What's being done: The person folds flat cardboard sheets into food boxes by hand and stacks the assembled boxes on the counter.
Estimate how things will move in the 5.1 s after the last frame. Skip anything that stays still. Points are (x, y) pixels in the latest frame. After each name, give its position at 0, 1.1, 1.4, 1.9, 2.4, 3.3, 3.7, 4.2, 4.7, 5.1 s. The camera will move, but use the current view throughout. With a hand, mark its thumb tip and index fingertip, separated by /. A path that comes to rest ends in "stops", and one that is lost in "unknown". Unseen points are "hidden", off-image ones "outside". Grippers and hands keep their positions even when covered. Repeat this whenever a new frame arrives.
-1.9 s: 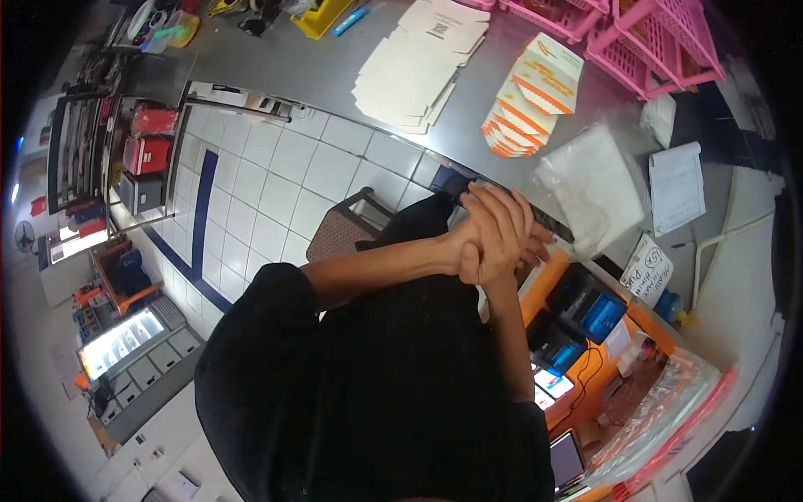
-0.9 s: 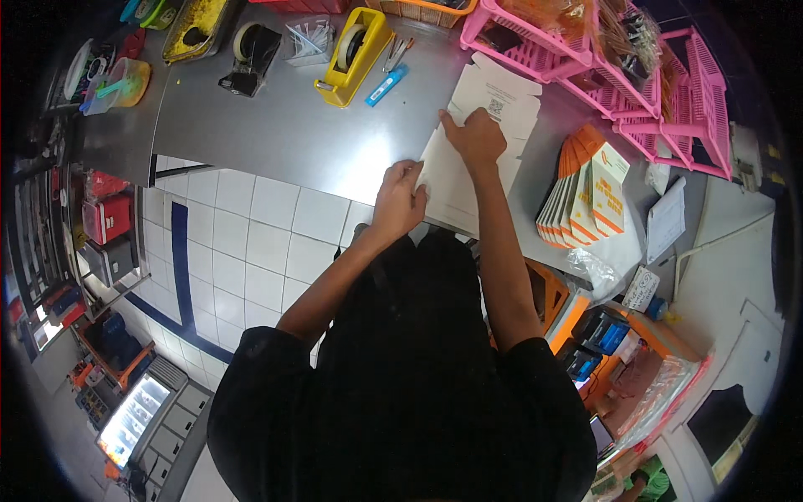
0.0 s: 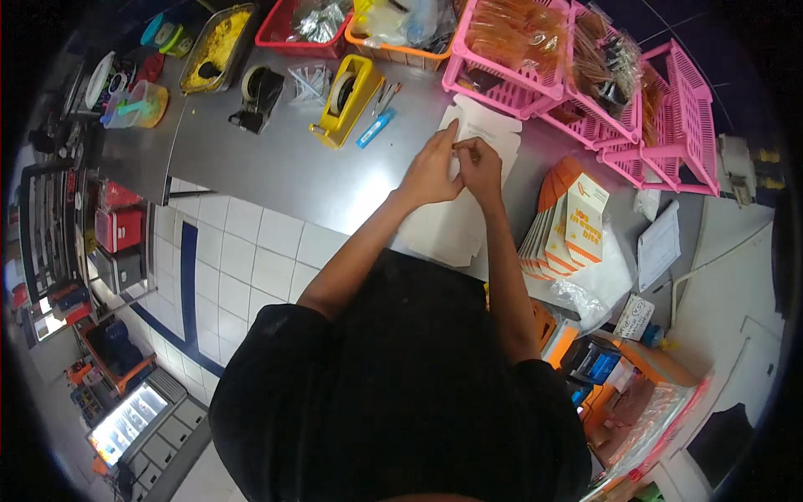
white, orange and green cardboard food box: (458, 188) (461, 184) (458, 196) (459, 189) (460, 190) (478, 192) (474, 198) (534, 203) (578, 255) (585, 277)
left hand: (453, 160)/(454, 127) (465, 131)/(463, 116) (464, 139)/(467, 129) (454, 129)/(457, 136) (463, 134)/(466, 136) (441, 185)/(447, 162) (433, 184)/(444, 174) (457, 147)/(458, 153) (515, 180)/(513, 185) (534, 189)/(528, 194)
right hand: (460, 142)/(458, 144) (477, 138)/(485, 128) (482, 115)/(491, 112) (482, 144)/(481, 137) (474, 147)/(479, 140) (527, 144)/(519, 139) (480, 168)/(482, 164) (503, 181)/(499, 173) (518, 207)/(545, 197) (524, 220)/(551, 207)

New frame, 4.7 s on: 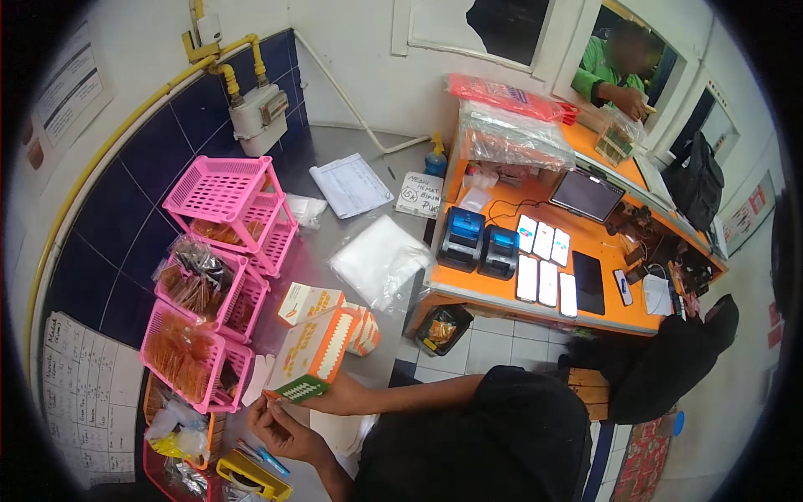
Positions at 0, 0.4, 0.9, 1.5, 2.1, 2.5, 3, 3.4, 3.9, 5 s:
white, orange and green cardboard food box: (311, 358) (320, 355) (398, 313) (492, 308) (534, 291) (526, 318) (471, 359) (438, 370) (443, 364) (313, 379)
left hand: (272, 404)/(277, 403) (270, 398)/(277, 399) (333, 349)/(341, 347) (465, 275)/(455, 270) (500, 266)/(494, 253) (469, 304)/(468, 294) (409, 368)/(406, 361) (375, 384)/(370, 379) (377, 385)/(376, 380) (348, 418)/(330, 408)
right hand: (293, 398)/(283, 376) (296, 399)/(285, 376) (352, 355)/(349, 328) (477, 303)/(481, 273) (522, 284)/(528, 264) (501, 309)/(505, 288) (435, 375)/(435, 349) (400, 384)/(402, 357) (407, 373)/(415, 349) (344, 386)/(346, 391)

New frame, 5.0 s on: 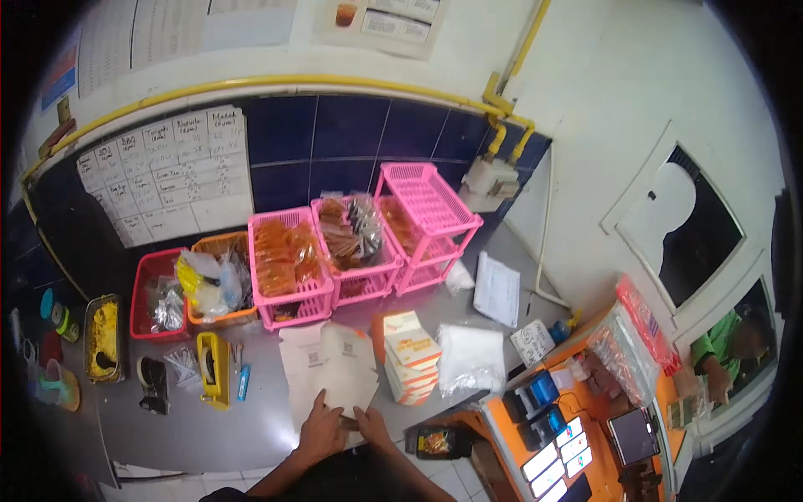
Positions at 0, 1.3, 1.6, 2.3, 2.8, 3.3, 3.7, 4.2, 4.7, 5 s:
white, orange and green cardboard food box: (345, 376) (321, 390) (319, 388) (327, 375) (317, 380) (325, 380) (325, 379) (326, 374) (335, 385) (346, 397)
left hand: (337, 423)/(334, 404) (341, 405)/(347, 401) (344, 405)/(349, 400) (346, 406)/(347, 402) (340, 380)/(341, 375) (350, 387)/(353, 378) (350, 387)/(354, 379) (357, 396)/(357, 388) (351, 401)/(349, 395) (316, 358)/(325, 357)
right hand: (355, 403)/(349, 407) (353, 404)/(354, 404) (354, 403)/(355, 402) (354, 388)/(365, 373) (357, 393)/(361, 377) (369, 382)/(376, 373) (369, 383)/(373, 376) (368, 384)/(373, 375) (349, 384)/(353, 370) (358, 389)/(361, 379)

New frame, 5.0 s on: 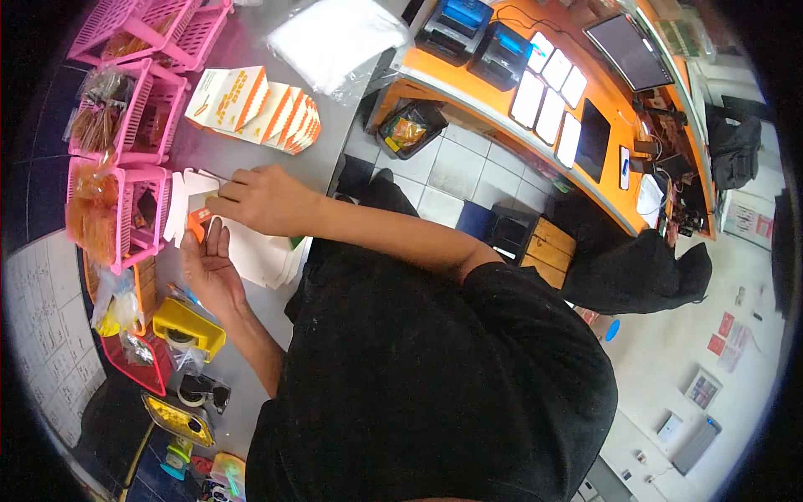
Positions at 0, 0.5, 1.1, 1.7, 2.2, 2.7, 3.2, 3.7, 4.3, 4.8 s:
white, orange and green cardboard food box: (238, 226) (201, 230) (173, 243) (188, 225) (204, 252) (176, 136) (237, 94) (256, 112) (234, 118) (234, 118)
white, orange and green cardboard food box: (251, 251) (251, 251) (251, 251) (251, 251) (251, 251) (251, 251) (251, 251) (251, 251) (204, 251) (216, 245)
left hand: (181, 237)/(190, 218) (193, 220)/(188, 209) (206, 216)/(195, 202) (184, 237)/(188, 222) (201, 223)/(215, 206) (184, 157)/(151, 158) (236, 84)/(229, 62) (273, 108)/(245, 77) (241, 226)/(225, 217) (209, 263)/(194, 261)
right hand: (232, 210)/(220, 200) (210, 205)/(208, 199) (209, 208)/(208, 202) (207, 169)/(206, 138) (211, 190)/(200, 187) (212, 75)/(218, 53) (267, 84)/(280, 61) (280, 137)/(280, 104) (204, 223)/(197, 205) (200, 215)/(204, 206)

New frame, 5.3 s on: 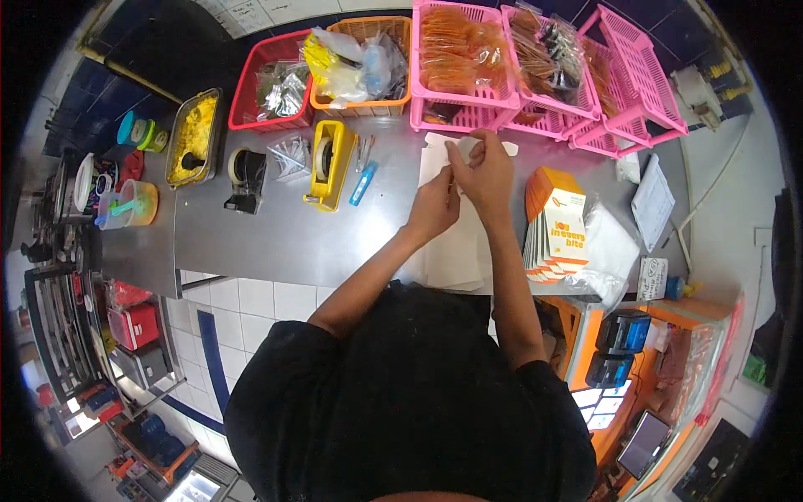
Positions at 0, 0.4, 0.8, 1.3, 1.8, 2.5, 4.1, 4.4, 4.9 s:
white, orange and green cardboard food box: (460, 220) (462, 217) (456, 218) (459, 212) (470, 214) (460, 213) (470, 220) (488, 213) (509, 221)
black mesh food cover: (188, 53) (188, 53) (188, 53) (176, 55) (161, 143) (196, 145) stops
left hand: (454, 185)/(455, 167) (448, 169)/(450, 166) (344, 108)/(340, 96) (145, 38)/(143, 19) (144, 198)/(139, 192) (222, 205)/(215, 198) (465, 225)/(467, 204) (445, 228)/(451, 218) (455, 208)/(460, 204)
right hand: (458, 147)/(473, 138) (486, 153)/(483, 145) (477, 163)/(476, 155) (480, 163)/(478, 158) (491, 157)/(489, 158) (481, 155)/(480, 150) (503, 161)/(495, 159) (467, 197)/(484, 190) (492, 211)/(491, 200)

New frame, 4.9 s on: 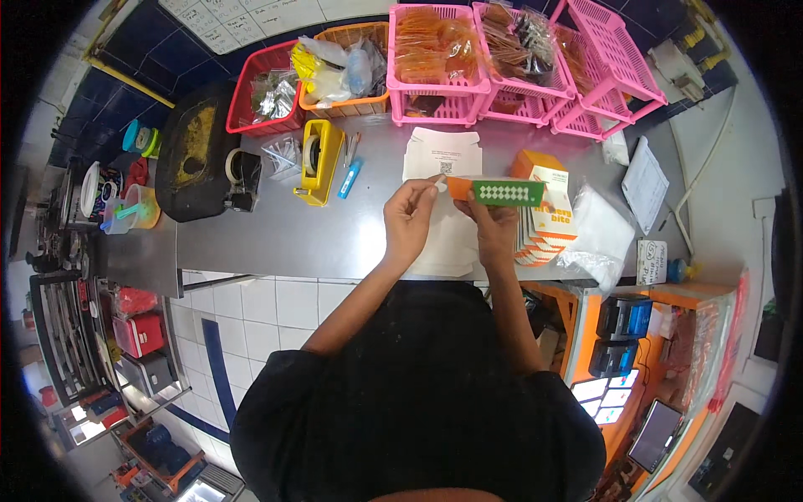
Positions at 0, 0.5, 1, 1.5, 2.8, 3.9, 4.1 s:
white, orange and green cardboard food box: (489, 201) (494, 208) (480, 189) (476, 206) (500, 231) (443, 182) (433, 187)
left hand: (432, 189)/(437, 185) (449, 190)/(452, 182) (435, 183)/(420, 170) (421, 185)/(412, 173) (440, 212)/(440, 208) (430, 208)/(429, 206) (438, 210)/(440, 214)
right hand: (470, 191)/(469, 180) (461, 196)/(469, 183) (426, 219)/(434, 194) (432, 221)/(454, 194) (454, 217)/(458, 204) (458, 212)/(453, 216) (459, 216)/(456, 218)

